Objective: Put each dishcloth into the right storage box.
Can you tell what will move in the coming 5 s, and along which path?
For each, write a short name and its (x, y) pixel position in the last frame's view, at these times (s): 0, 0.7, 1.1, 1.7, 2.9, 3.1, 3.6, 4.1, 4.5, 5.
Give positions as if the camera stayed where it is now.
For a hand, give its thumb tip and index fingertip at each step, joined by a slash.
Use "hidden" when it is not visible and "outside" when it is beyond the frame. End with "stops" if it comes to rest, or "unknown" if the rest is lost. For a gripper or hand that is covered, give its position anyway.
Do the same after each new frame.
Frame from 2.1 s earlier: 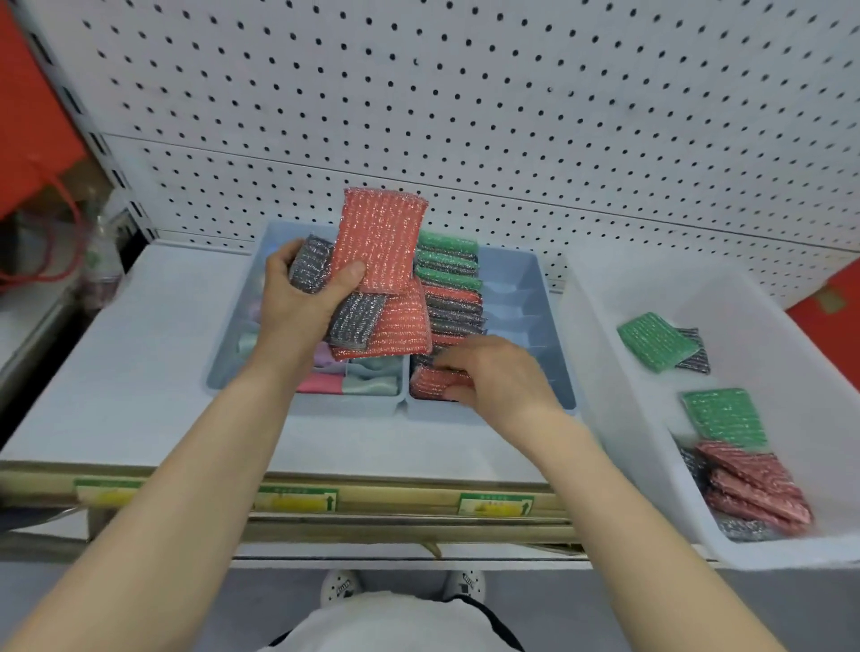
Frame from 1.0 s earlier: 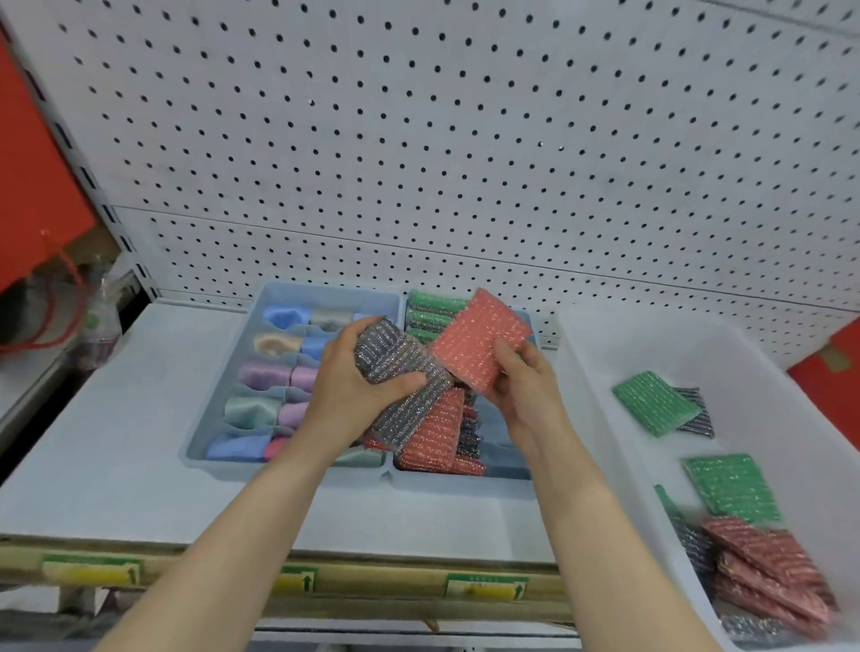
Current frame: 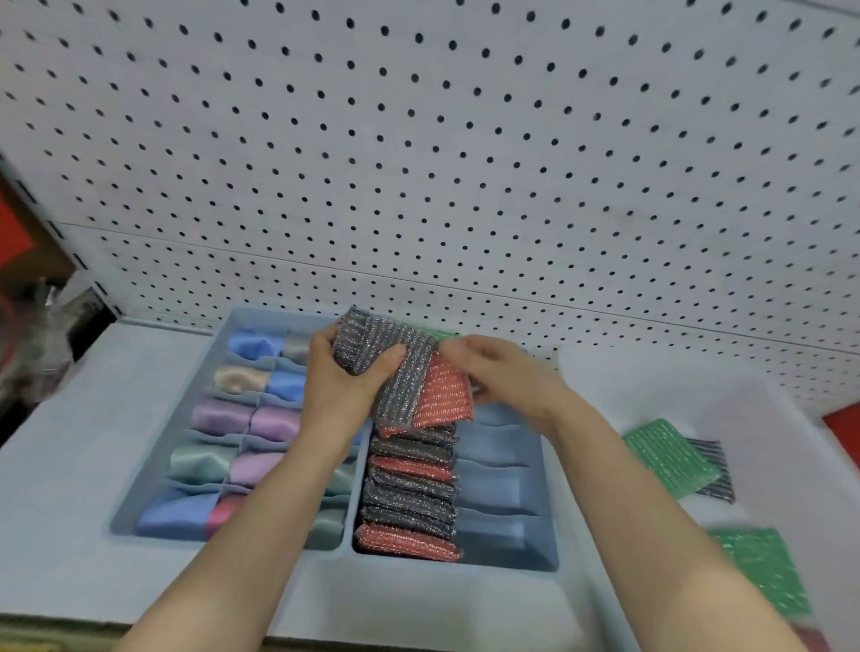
red dishcloth: (442, 393) (493, 363) (478, 368) hidden (479, 350) stops
gray dishcloth: (399, 376) (383, 379) (393, 381) (469, 372) (479, 371) (473, 377) hidden hidden hidden hidden
gray dishcloth: (359, 340) (339, 350) (351, 349) (406, 348) (399, 371) (400, 369) (445, 371) (494, 377) (485, 390) (485, 388)
gray dishcloth: hidden hidden hidden (371, 325) (356, 343) (357, 342) (398, 344) (372, 373) (398, 379) (507, 380)
left hand: (405, 347)/(354, 328) (380, 357)/(339, 345) (385, 357)/(352, 344) (390, 359)/(379, 346) (375, 376)/(364, 365) (376, 373)/(366, 362) (401, 368)/(404, 351) (350, 394)/(337, 355) (376, 396)/(362, 356) (448, 431)/(443, 393)
right hand: (441, 350)/(436, 362) (518, 366)/(506, 348) (498, 365)/(490, 362) (490, 355)/(495, 342) (512, 367)/(485, 345) (499, 379)/(482, 373) (469, 381)/(477, 362) (538, 371)/(517, 364) (490, 369)/(487, 354) (524, 393)/(525, 370)

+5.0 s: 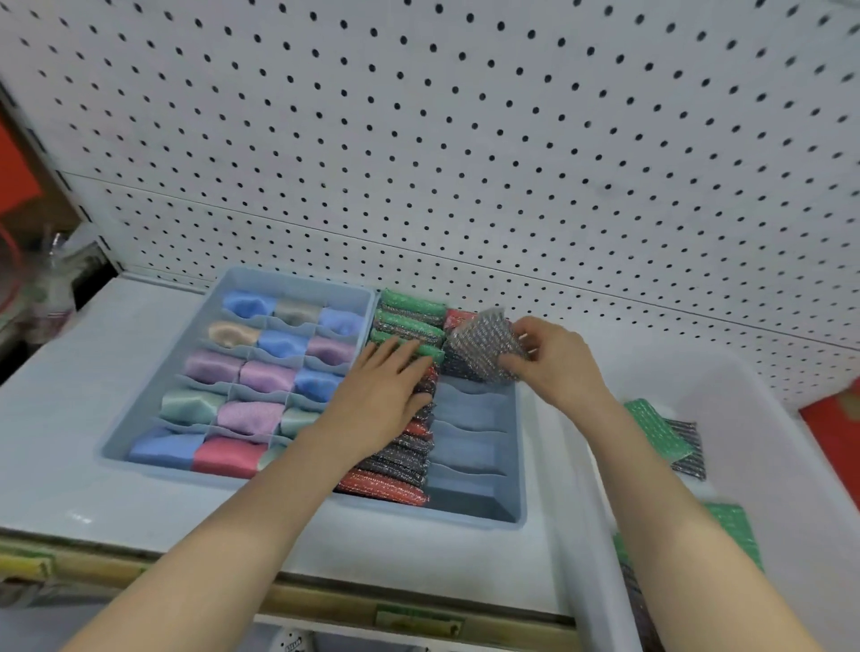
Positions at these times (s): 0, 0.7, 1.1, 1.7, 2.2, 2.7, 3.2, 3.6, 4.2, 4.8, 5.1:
gray dishcloth: (485, 345) (461, 369) (472, 372) stops
red dishcloth: hidden hidden (732, 622) (727, 602) (718, 554) (801, 477) (771, 468) (752, 468) (775, 443) (499, 376) (462, 394)
red dishcloth: hidden hidden outside outside outside outside outside outside (829, 523) (402, 378) (360, 373)
red dishcloth: hidden hidden (751, 641) (751, 641) (751, 641) (751, 641) (751, 641) outside (828, 512) (412, 309) (376, 304)
green dishcloth: hidden hidden (632, 546) (632, 546) (618, 471) (635, 510) (736, 626) outside (781, 501) (395, 301) (368, 302)
gray dishcloth: hidden hidden (642, 609) (642, 609) (634, 524) (665, 483) (726, 591) (757, 629) (806, 549) (366, 325) (332, 320)
left hand: (426, 391)/(425, 356) (423, 390)/(416, 358) (470, 411)/(493, 378) (678, 529)/(675, 486) (625, 564)/(604, 468) (653, 495)/(625, 462) (736, 596)/(681, 528) outside/(709, 586) (778, 561)/(776, 463) (372, 323)/(355, 301) (341, 319)/(330, 300)
right hand: (500, 359)/(504, 338) (486, 364)/(477, 346) (682, 448)/(676, 429) outside/(683, 539) (720, 567)/(693, 523) (782, 476)/(779, 460) (762, 462)/(759, 451) (747, 464)/(744, 453) (777, 442)/(770, 439) (519, 384)/(517, 365) (489, 392)/(479, 384)

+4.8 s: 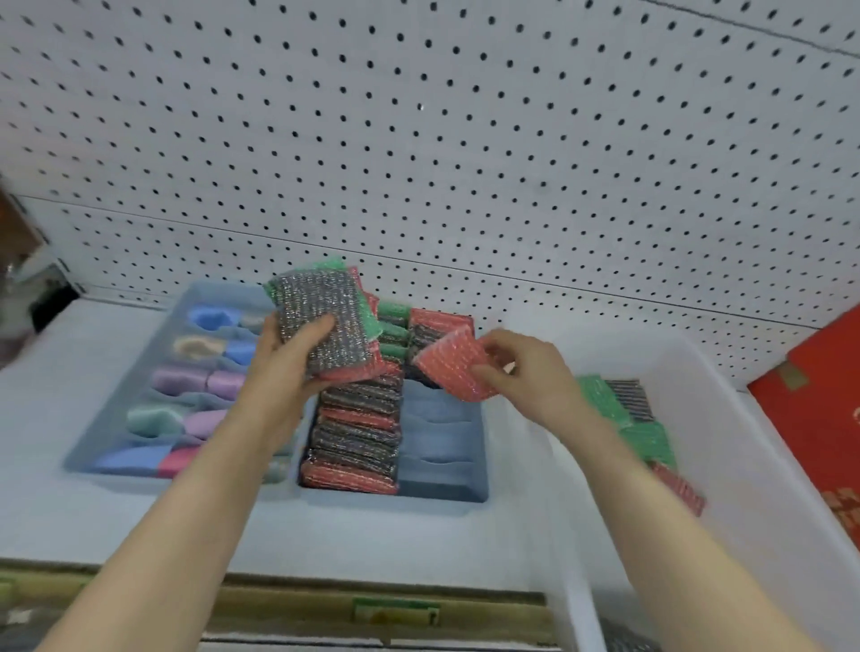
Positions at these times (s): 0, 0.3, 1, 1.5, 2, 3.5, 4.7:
red dishcloth: (456, 363) (426, 387) (418, 366) (418, 367) (422, 375) (440, 364) (440, 364)
red dishcloth: (360, 368) (317, 366) (321, 366) (342, 367) (360, 382) (431, 387) (434, 379)
red dishcloth: (365, 302) (328, 299) (333, 301) (349, 308) (367, 324) (369, 330) (434, 393)
green dishcloth: (352, 298) (329, 303) (334, 303) (349, 309) (367, 331) (370, 319) (371, 313)
gray dishcloth: (322, 320) (291, 318) (298, 323) (308, 326) (325, 341) (327, 336) (333, 332)
left hand: (329, 320)/(313, 300) (300, 318)/(290, 303) (304, 324)/(295, 307) (317, 327)/(317, 311) (333, 339)/(336, 327) (334, 336)/(347, 327) (336, 334)/(332, 316)
right hand: (475, 371)/(472, 353) (452, 384)/(442, 378) (453, 402)/(443, 386) (443, 372)/(433, 366) (441, 396)/(431, 386) (446, 405)/(454, 362) (482, 382)/(463, 372)

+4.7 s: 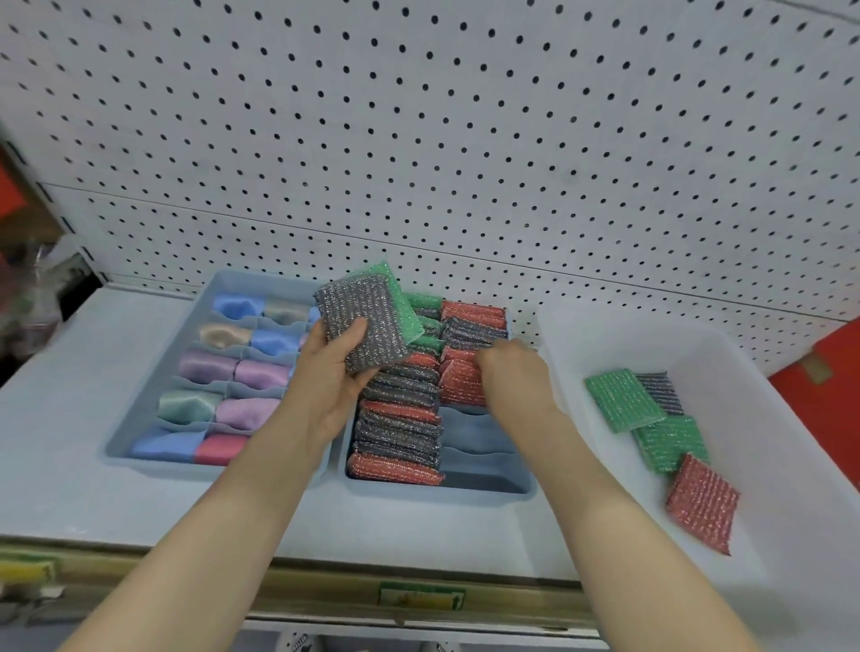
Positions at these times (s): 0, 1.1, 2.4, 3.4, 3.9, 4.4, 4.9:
green dishcloth: (396, 304) (461, 327) (460, 395) (471, 390) stops
gray dishcloth: (361, 323) (402, 334) (392, 354) (460, 411) (475, 416) stops
green dishcloth: (623, 399) (623, 399) (623, 399) (623, 399) (631, 406) (639, 412) (612, 409)
red dishcloth: (701, 503) (701, 503) (701, 503) (701, 503) (701, 503) (727, 523) (694, 455)
left hand: (364, 324)/(358, 307) (397, 334)/(406, 324) (384, 349)/(389, 337) (426, 422)/(421, 375) (429, 409)/(430, 380) (636, 404)/(659, 387) (633, 409)/(631, 378)
right hand: (507, 373)/(487, 363) (471, 338)/(468, 325) (487, 395)/(468, 378) (508, 417)/(487, 412) (569, 381)/(567, 372) (732, 487)/(695, 473) (700, 487)/(688, 440)

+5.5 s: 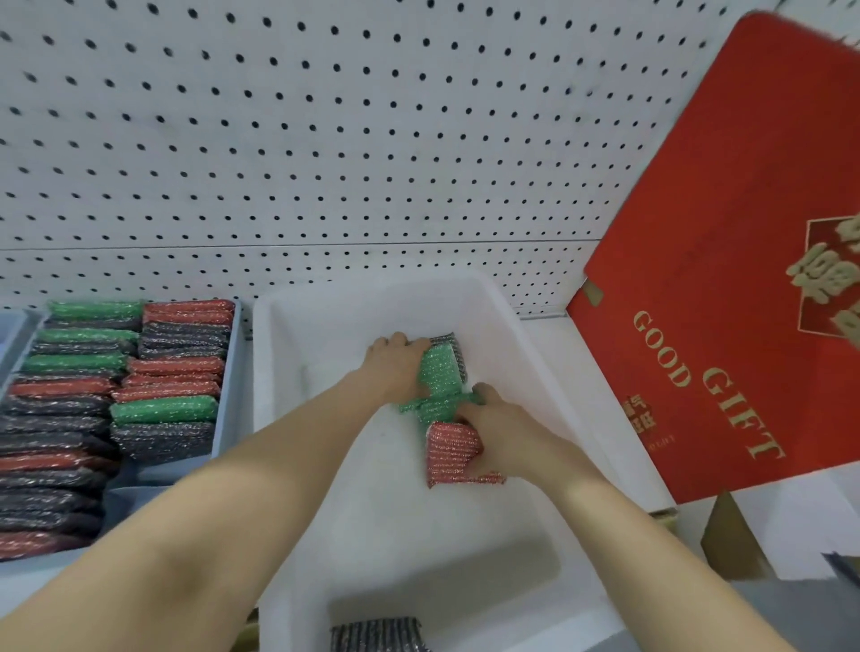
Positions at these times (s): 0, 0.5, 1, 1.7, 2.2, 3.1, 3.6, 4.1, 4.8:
gray dishcloth: (378, 636) (378, 636) outside (364, 560) (480, 467) (345, 327) outside (16, 480) outside
green dishcloth: (447, 407) (447, 407) (447, 407) (447, 407) (447, 407) (337, 393) outside outside (11, 477)
green dishcloth: (438, 374) (434, 391) (429, 407) (359, 384) (410, 400) (279, 337) outside outside outside
gray dishcloth: (454, 354) (459, 379) (403, 367) (353, 333) (420, 356) (260, 282) outside outside outside
red dishcloth: (458, 453) (475, 507) (454, 516) (454, 516) (490, 524) (299, 340) outside outside outside
left hand: (427, 392)/(422, 343) (429, 427)/(415, 360) (421, 439)/(402, 398) (356, 389)/(343, 349) (411, 397)/(393, 389) (325, 329)/(293, 305) outside outside outside
right hand: (472, 473)/(455, 421) (431, 497)/(429, 464) outside/(337, 648) (370, 556)/(349, 505) (479, 474)/(502, 456) (382, 316)/(367, 324) (143, 434)/(153, 418) (190, 456)/(176, 447) (130, 461)/(127, 425)

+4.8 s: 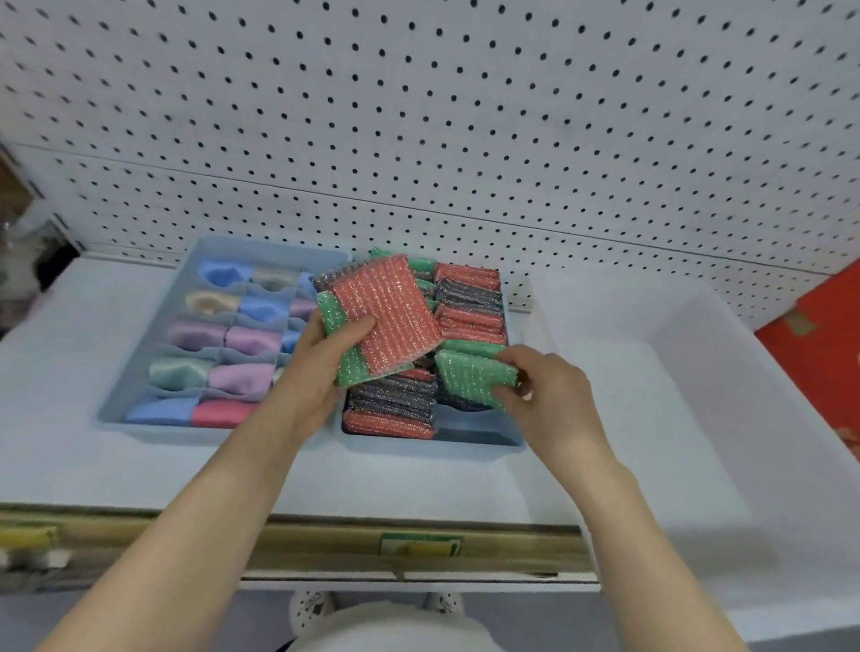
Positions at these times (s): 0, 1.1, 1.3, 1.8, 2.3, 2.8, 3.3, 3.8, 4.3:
green dishcloth: (474, 375) (458, 391) (456, 394) (480, 405) stops
green dishcloth: (341, 336) (356, 338) (354, 340) (400, 344) (384, 333) (353, 334) (355, 334) (408, 337) (401, 351)
gray dishcloth: (333, 277) (358, 295) (355, 296) (444, 291) (512, 345) (513, 361) (469, 422) stops
red dishcloth: (386, 315) (404, 331) (402, 330) (456, 350) (441, 339) (400, 330) (402, 331) (472, 356) (462, 426)
left hand: (378, 324)/(367, 301) (395, 332)/(378, 312) (393, 330)/(375, 312) (446, 344)/(401, 290) (428, 338)/(409, 307) (385, 329)/(374, 317) (388, 328)/(374, 316) (400, 316)/(385, 296) (390, 323)/(373, 309)
right hand: (495, 384)/(490, 356) (470, 399)/(459, 400) (477, 395)/(456, 381) (470, 343)/(448, 345) (508, 362)/(515, 332) (535, 379)/(534, 360) (520, 439)/(499, 429) (485, 373)/(493, 357) (493, 426)/(482, 417)

